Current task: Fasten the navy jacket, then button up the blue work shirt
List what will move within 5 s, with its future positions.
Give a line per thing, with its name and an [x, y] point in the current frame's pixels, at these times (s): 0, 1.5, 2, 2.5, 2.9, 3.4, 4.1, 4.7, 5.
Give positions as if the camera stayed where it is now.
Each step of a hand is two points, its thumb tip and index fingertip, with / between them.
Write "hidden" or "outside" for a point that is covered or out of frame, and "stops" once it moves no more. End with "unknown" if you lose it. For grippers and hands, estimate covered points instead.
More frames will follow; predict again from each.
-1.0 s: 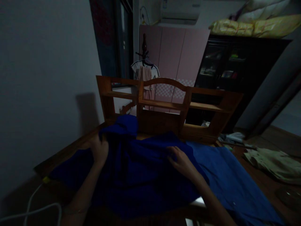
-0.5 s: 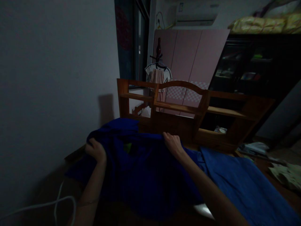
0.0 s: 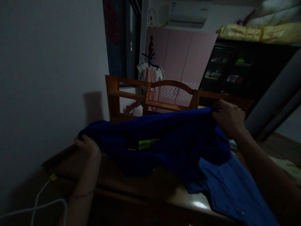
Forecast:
navy jacket with neon reflective stripes: [158, 143] [164, 165] [161, 163] [154, 159] [156, 163] [153, 163] [154, 167] [151, 161] [152, 161]
left hand: [87, 136]/[83, 134] [126, 178]/[135, 157] [144, 134]/[143, 127] [139, 123]/[140, 120] [135, 159]/[139, 155] [123, 162]/[127, 155] [155, 154]/[155, 148] [149, 139]/[148, 139] [147, 134]/[147, 131]

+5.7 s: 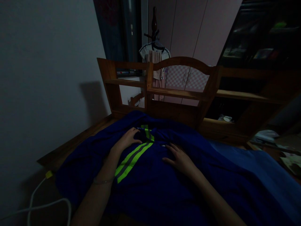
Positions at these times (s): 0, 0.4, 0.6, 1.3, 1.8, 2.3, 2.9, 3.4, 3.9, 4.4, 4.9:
left hand: [143, 142]/[143, 133] [144, 134]/[145, 132] [145, 132]/[147, 129] [156, 141]/[158, 142] [157, 142]/[158, 142] [156, 143]/[158, 144] [157, 146]/[160, 145] [155, 142]/[159, 141] [156, 140]/[159, 139] [150, 132]/[153, 130] [149, 132]/[153, 125]
right hand: [165, 160]/[166, 146] [167, 154]/[166, 147] [167, 154]/[166, 147] [167, 155]/[166, 147] [167, 155]/[166, 147] [167, 155]/[166, 147] [167, 155]/[166, 147] [167, 154]/[166, 147] [168, 155]/[167, 147] [174, 148]/[176, 137] [172, 147]/[173, 143]

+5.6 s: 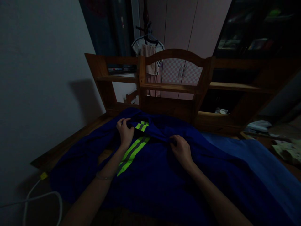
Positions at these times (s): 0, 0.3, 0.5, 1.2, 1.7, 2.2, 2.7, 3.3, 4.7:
left hand: [131, 126]/[131, 119] [124, 125]/[126, 117] [142, 119]/[145, 114] [169, 136]/[172, 135] [169, 138]/[171, 136] [168, 134]/[171, 135] [169, 135]/[170, 134] [167, 136]/[171, 134] [163, 129]/[165, 130]
right hand: [174, 142]/[170, 138] [170, 141]/[170, 139] [173, 140]/[171, 139] [175, 137]/[172, 138] [174, 137]/[172, 140] [175, 136]/[172, 135] [174, 138]/[173, 137] [174, 138]/[171, 137] [179, 139]/[175, 135]

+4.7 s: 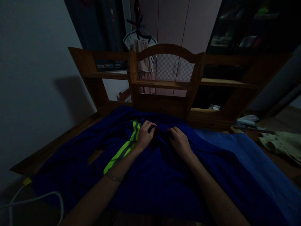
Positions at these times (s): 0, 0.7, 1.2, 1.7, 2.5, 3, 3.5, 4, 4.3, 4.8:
left hand: [154, 127]/[157, 127] [135, 123]/[133, 117] [164, 135]/[165, 130] [163, 134]/[168, 130] [164, 136]/[168, 134] [164, 135]/[167, 132] [165, 136]/[167, 135] [165, 136]/[165, 135] [165, 137]/[163, 135] [165, 136]/[168, 135]
right hand: [171, 136]/[167, 132] [167, 141]/[164, 134] [176, 130]/[174, 132] [173, 133]/[172, 133] [172, 137]/[168, 134] [171, 137]/[168, 134] [172, 137]/[168, 135] [172, 139]/[168, 137] [171, 141]/[168, 140] [172, 136]/[170, 134]

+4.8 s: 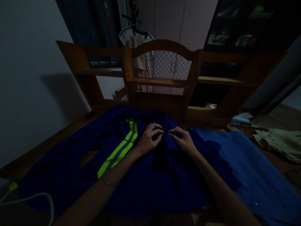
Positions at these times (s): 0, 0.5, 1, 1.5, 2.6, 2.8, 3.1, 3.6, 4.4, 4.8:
left hand: [162, 135]/[165, 134] [162, 133]/[164, 133] [161, 133]/[163, 132] [165, 139]/[165, 139] [167, 144]/[170, 143] [164, 140]/[167, 131] [152, 130]/[148, 116] [152, 130]/[149, 117] [162, 132]/[155, 122] [162, 132]/[158, 122]
right hand: [169, 134]/[168, 133] [170, 134]/[169, 133] [174, 130]/[172, 129] [175, 129]/[173, 130] [188, 122]/[187, 111] [197, 122]/[206, 112] [183, 128]/[184, 136] [177, 132]/[182, 117] [167, 137]/[166, 130] [171, 135]/[168, 133]

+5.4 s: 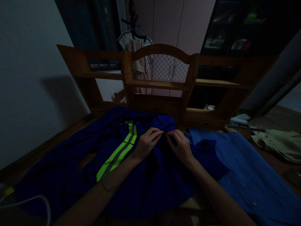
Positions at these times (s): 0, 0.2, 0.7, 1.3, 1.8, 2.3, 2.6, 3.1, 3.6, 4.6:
left hand: [160, 136]/[165, 132] [161, 138]/[166, 132] [161, 138]/[166, 132] [160, 136]/[164, 134] [159, 134]/[162, 131] [162, 136]/[165, 135] [163, 137]/[164, 136] [163, 138]/[165, 137] [162, 138]/[165, 136] [163, 141]/[164, 139]

